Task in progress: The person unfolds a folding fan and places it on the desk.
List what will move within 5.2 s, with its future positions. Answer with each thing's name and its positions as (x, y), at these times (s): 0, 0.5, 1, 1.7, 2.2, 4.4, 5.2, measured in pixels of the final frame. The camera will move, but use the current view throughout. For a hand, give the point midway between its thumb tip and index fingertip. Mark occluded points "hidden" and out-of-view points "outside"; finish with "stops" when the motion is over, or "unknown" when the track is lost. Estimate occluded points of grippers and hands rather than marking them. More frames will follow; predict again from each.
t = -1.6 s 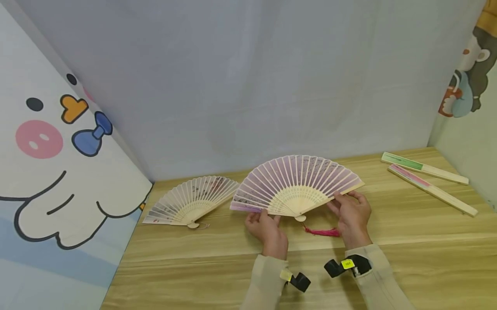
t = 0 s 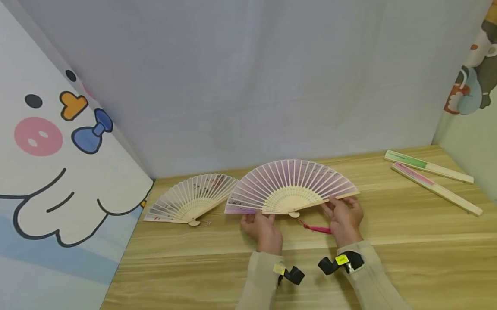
left hand: (251, 205) (250, 199) (250, 195) (249, 195) (250, 196) (272, 196) (271, 196)
right hand: (327, 195) (322, 189) (320, 185) (319, 186) (335, 185) unknown

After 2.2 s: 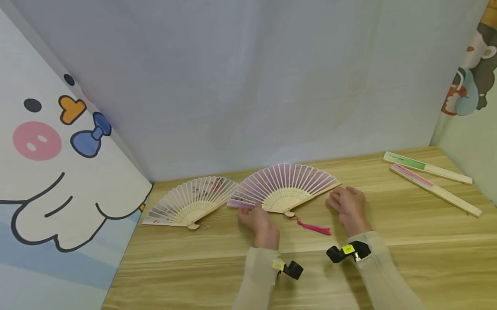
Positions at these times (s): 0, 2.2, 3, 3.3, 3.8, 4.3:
pink and pale blue folding fan: (436, 189) (436, 189) (436, 189) (432, 189) (425, 190) (417, 191)
left hand: (249, 199) (271, 198) stops

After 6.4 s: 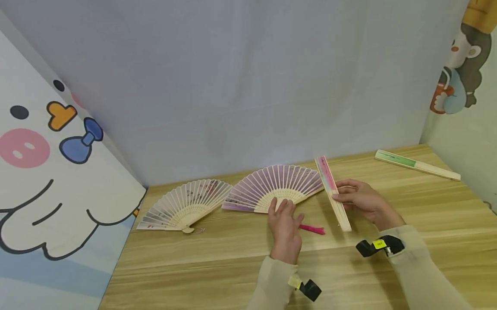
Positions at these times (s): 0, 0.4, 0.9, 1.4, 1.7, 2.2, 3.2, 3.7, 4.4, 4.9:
pink and pale blue folding fan: (333, 193) (317, 198) (305, 204) (300, 205) (299, 205) (298, 200) (295, 192) (295, 190) stops
left hand: (278, 196) (282, 194) (287, 195) (289, 197) (288, 197) (284, 196) (275, 195) (270, 195) (266, 196) (264, 197)
right hand: (323, 189) (308, 195) (297, 200) (293, 202) (293, 198) (294, 197) (302, 191) (305, 191) stops

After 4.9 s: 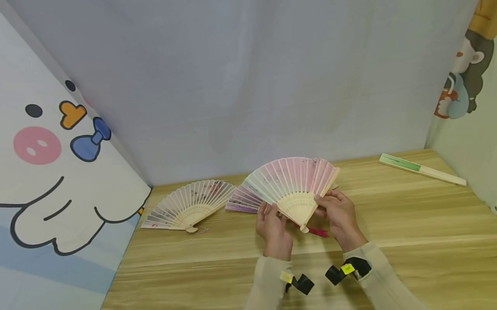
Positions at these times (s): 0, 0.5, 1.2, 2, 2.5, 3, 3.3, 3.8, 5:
pink and pale blue folding fan: (295, 189) (295, 187) (295, 185) (296, 183) (296, 182) (296, 180) (295, 179) (296, 179) (318, 183)
left hand: (267, 198) (264, 199) (262, 200) (259, 200) (258, 200) (255, 202) (254, 202) (253, 202) (276, 202)
right hand: (312, 192) (314, 192) (316, 190) (318, 191) (321, 190) (322, 190) (321, 190) (322, 191) (350, 192)

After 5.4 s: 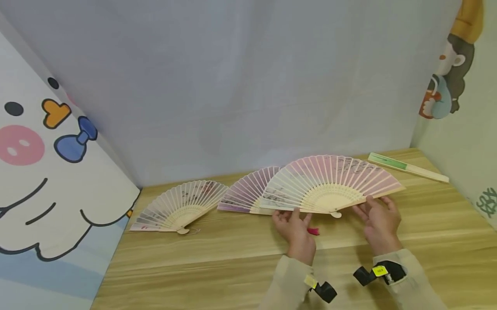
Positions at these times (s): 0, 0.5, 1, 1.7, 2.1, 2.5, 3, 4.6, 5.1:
pink and pale blue folding fan: (331, 183) (344, 188) (354, 191) (357, 190) (361, 189) stops
left hand: (286, 203) (296, 204) (305, 205) (310, 204) stops
right hand: (360, 192) (372, 195) (381, 196) (392, 196) (396, 195) (399, 196) (411, 185) unknown

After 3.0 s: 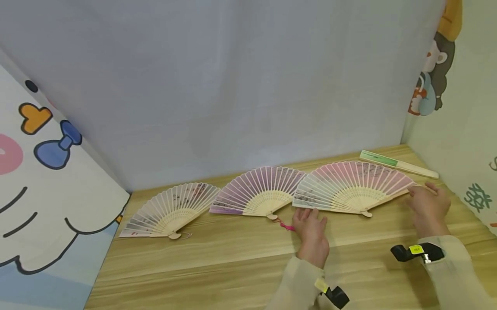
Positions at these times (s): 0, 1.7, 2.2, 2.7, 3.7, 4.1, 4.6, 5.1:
green folding fan: (399, 164) (399, 164) (399, 164) (399, 164) (400, 166) (400, 165) (412, 150) (415, 136)

